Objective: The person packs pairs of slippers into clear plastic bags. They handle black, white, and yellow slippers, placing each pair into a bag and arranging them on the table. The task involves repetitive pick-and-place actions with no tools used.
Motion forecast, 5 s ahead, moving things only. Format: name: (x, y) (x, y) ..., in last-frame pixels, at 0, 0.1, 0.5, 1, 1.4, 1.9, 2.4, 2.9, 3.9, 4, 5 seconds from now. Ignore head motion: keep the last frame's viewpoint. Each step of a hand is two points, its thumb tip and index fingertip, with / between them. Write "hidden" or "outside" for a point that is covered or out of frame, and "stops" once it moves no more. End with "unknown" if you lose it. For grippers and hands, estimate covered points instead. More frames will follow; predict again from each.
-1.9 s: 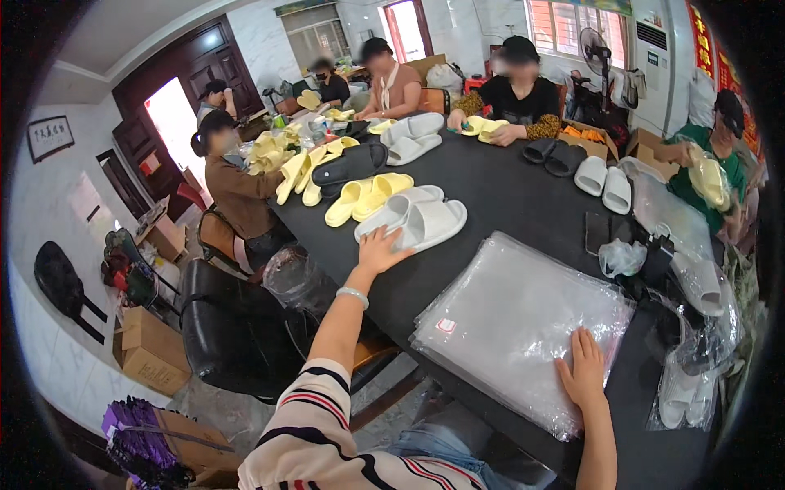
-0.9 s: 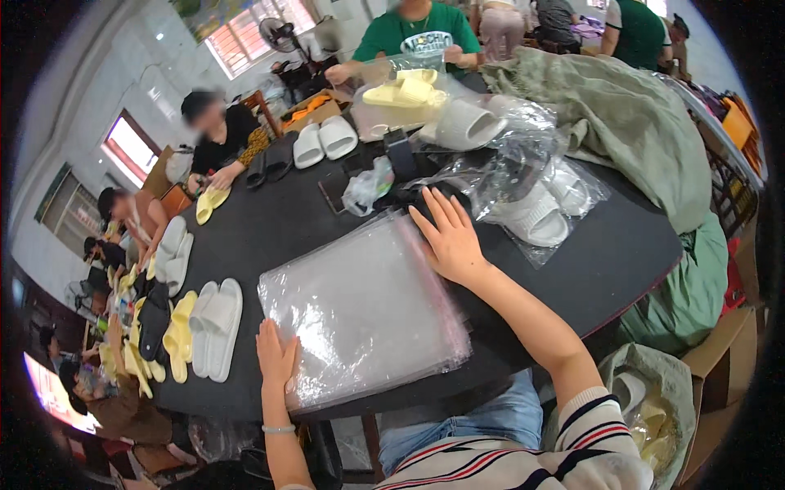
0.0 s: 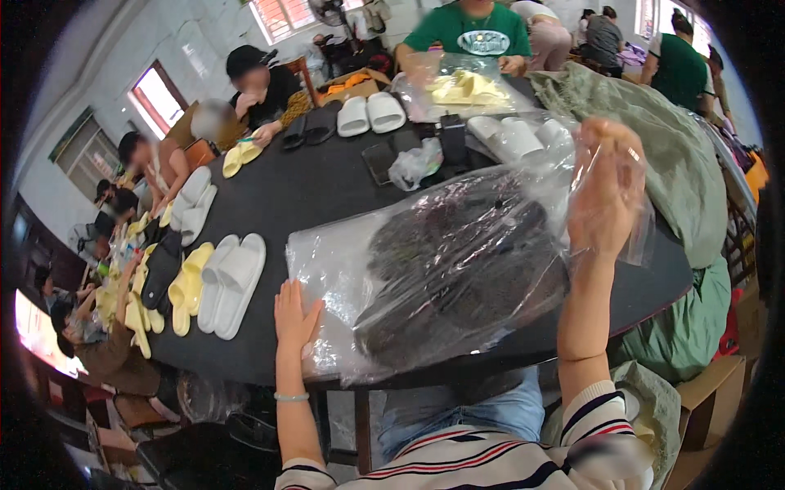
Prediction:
pair of black slippers: (464, 263) (411, 288) (394, 310) (401, 310) (393, 310) (372, 286) (375, 283) (358, 286) (518, 207) (532, 198) (431, 321)
clear plastic bag: (485, 251) (434, 268) (407, 301) (427, 300) (420, 295) (401, 279) (388, 277) (374, 283) (388, 269) (388, 268) (381, 276)
left hand: (319, 304)/(295, 281) (315, 305)/(294, 281) (314, 305)/(295, 283) (315, 304)/(294, 282) (316, 304)/(296, 282) (298, 296)/(291, 280) (317, 301)/(312, 279) (304, 299)/(297, 282) (297, 301)/(295, 291) (297, 301)/(295, 291) (303, 306)/(300, 290)
right hand: (590, 134)/(588, 122) (549, 112)/(548, 96) (453, 232)/(459, 218) (462, 271)/(458, 255) (399, 320)/(390, 302) (371, 295)/(368, 271) (372, 291)/(368, 272) (359, 292)/(355, 276) (537, 225)/(537, 215) (542, 218)/(542, 210) (441, 327)/(447, 313)

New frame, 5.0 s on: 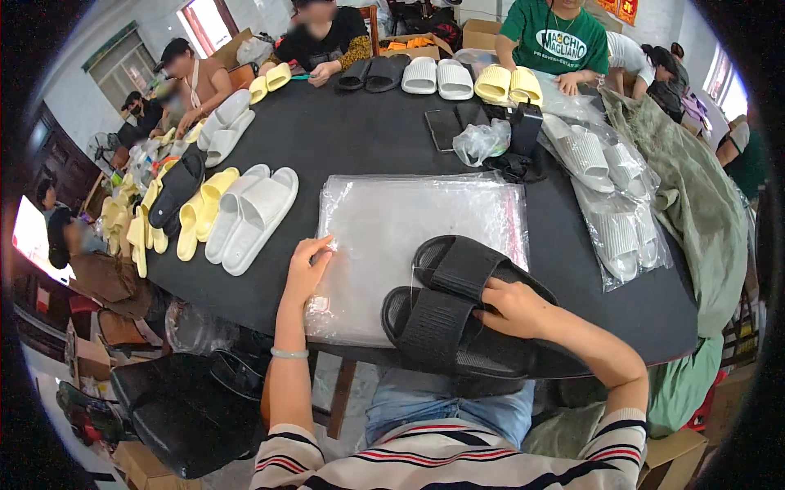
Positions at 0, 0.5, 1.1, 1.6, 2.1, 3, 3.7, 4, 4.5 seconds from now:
pair of black slippers: (460, 306) (439, 279) (423, 258) (423, 258) (423, 258) (297, 250) (224, 203) (221, 198) (186, 168)
left hand: (329, 255)/(330, 237) (331, 257)/(328, 235) (328, 257)/(327, 235) (330, 198)/(332, 189) (393, 262)/(394, 244) (262, 174)/(250, 185) (220, 215)/(193, 211) (235, 228)/(207, 223) (181, 198)/(160, 174)
right hand: (475, 317)/(484, 304) (458, 270)/(482, 272) (487, 248)/(487, 239) (484, 250)/(483, 239) (484, 253)/(484, 241) (488, 256)/(485, 245) stops

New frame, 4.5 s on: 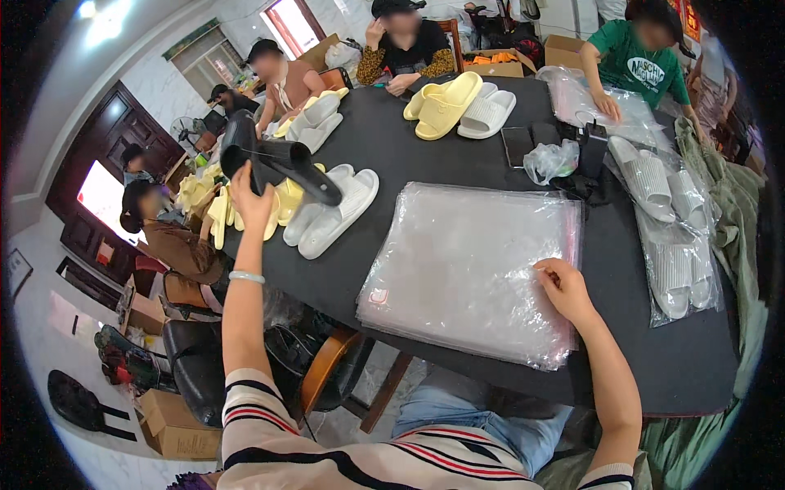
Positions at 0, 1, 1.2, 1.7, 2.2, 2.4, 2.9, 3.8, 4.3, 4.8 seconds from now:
pair of black slippers: (272, 159) (284, 199) (284, 207) (286, 212) (285, 211) (282, 210) (284, 211) (280, 204) stops
pair of white slippers: (681, 277) (681, 277) (681, 277) (681, 277) (681, 277) (681, 277) (681, 277) (681, 277) (681, 277) (685, 255)
clear plastic bag: (681, 277) (681, 277) (681, 277) (681, 277) (681, 277) (681, 277) (681, 277) (681, 277) (681, 277) (679, 246)
left hand: (265, 185)/(247, 162) (280, 223)/(265, 200) (284, 228)/(268, 211) (292, 241)/(260, 245) (289, 243)/(266, 243) (282, 240)/(255, 237) (297, 246)/(263, 249) (427, 221)/(418, 184) (449, 227)/(443, 200) (451, 227)/(445, 203)
right hand: (542, 278)/(540, 267) (546, 277)/(543, 270) (545, 275)/(542, 270) (545, 275)/(542, 270) (546, 275)/(543, 268) (546, 277)/(542, 269) (546, 276)/(543, 270) (537, 277)/(535, 270) (534, 280)/(530, 270) (662, 251)/(670, 244)

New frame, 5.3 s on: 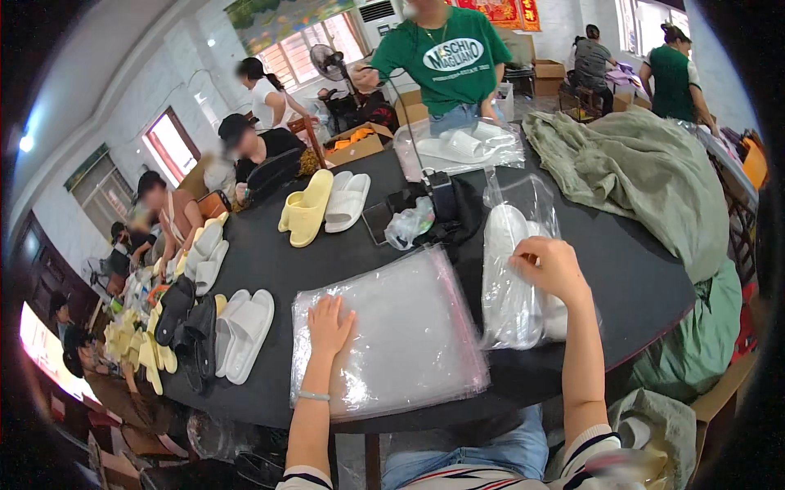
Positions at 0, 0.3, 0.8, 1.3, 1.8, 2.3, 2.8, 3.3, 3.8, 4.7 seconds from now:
pair of white slippers: (521, 276) (449, 318) (380, 316) (391, 313) (375, 334) (380, 329) (372, 335) (377, 338) (375, 338) (386, 337)
clear plastic bag: (522, 263) (454, 312) (391, 314) (401, 309) (390, 335) (396, 331) (388, 333) stops
left hand: (353, 315)/(339, 298) (351, 313)/(341, 298) (295, 301)/(307, 294) (316, 314)/(310, 305) (305, 308)/(304, 301) (309, 310)/(304, 297) (299, 378)/(295, 363) (303, 393)/(299, 374) (318, 349)/(313, 333) (320, 353)/(314, 337)
right hand: (518, 260)/(524, 259) (455, 264)/(468, 268) (420, 265)/(417, 251) (480, 275)/(482, 274) (472, 348)/(462, 349) (468, 304)/(454, 311) (432, 359)/(415, 332) (437, 351)/(414, 337) (436, 351)/(414, 338) (386, 333)/(372, 322)

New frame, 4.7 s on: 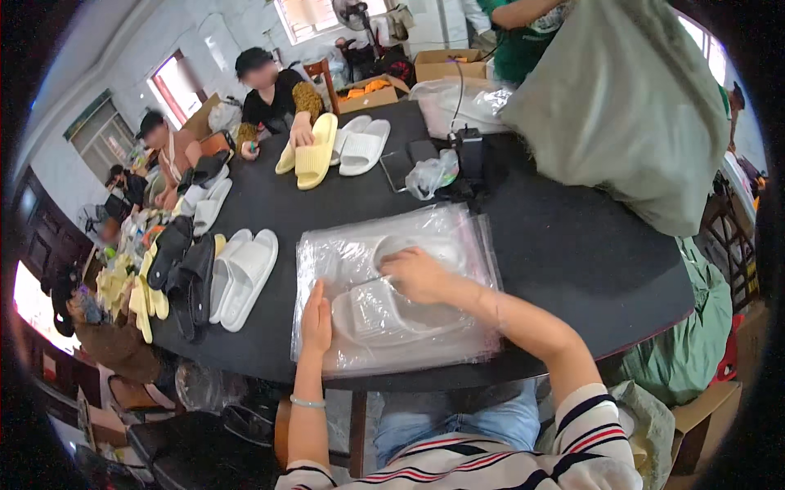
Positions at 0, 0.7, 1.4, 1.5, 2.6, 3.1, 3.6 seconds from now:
pair of white slippers: (399, 288) (592, 238) (435, 234) (425, 236) (399, 292) (391, 284) (361, 286)
left hand: (326, 300)/(320, 282) (344, 305)/(324, 283) (312, 298)/(305, 302) (313, 298)/(305, 301) (326, 311)/(317, 295) (408, 291)/(392, 262) (360, 286)/(344, 270)
right hand: (399, 284)/(385, 271) (604, 245)/(605, 225) (449, 214)/(441, 177) (436, 218)/(429, 187) (444, 255)/(442, 245) stops

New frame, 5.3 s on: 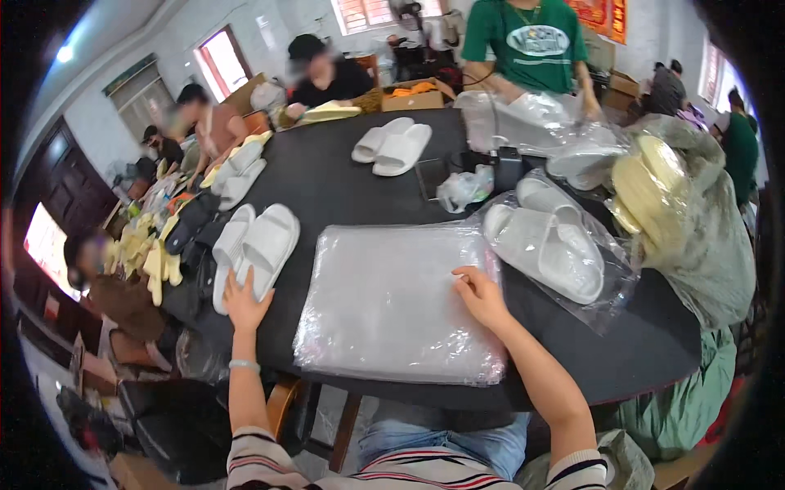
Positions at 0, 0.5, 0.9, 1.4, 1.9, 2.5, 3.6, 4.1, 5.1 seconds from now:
pair of white slippers: (255, 251) (241, 249) stops
left hand: (271, 291)/(251, 267) (262, 283)/(240, 261) (261, 298)/(240, 271) (266, 293)/(236, 267) (263, 288)/(236, 263) (283, 280)/(259, 253) (375, 273)/(358, 249) (373, 272)/(358, 249) (366, 272)/(353, 250)
right hand: (456, 285)/(454, 274) (462, 280)/(458, 272) (463, 281)/(459, 273) (464, 280)/(460, 273) (463, 281)/(459, 274) (460, 285)/(456, 275) (439, 316)/(435, 289) (438, 315)/(434, 288) (638, 232)/(653, 226)

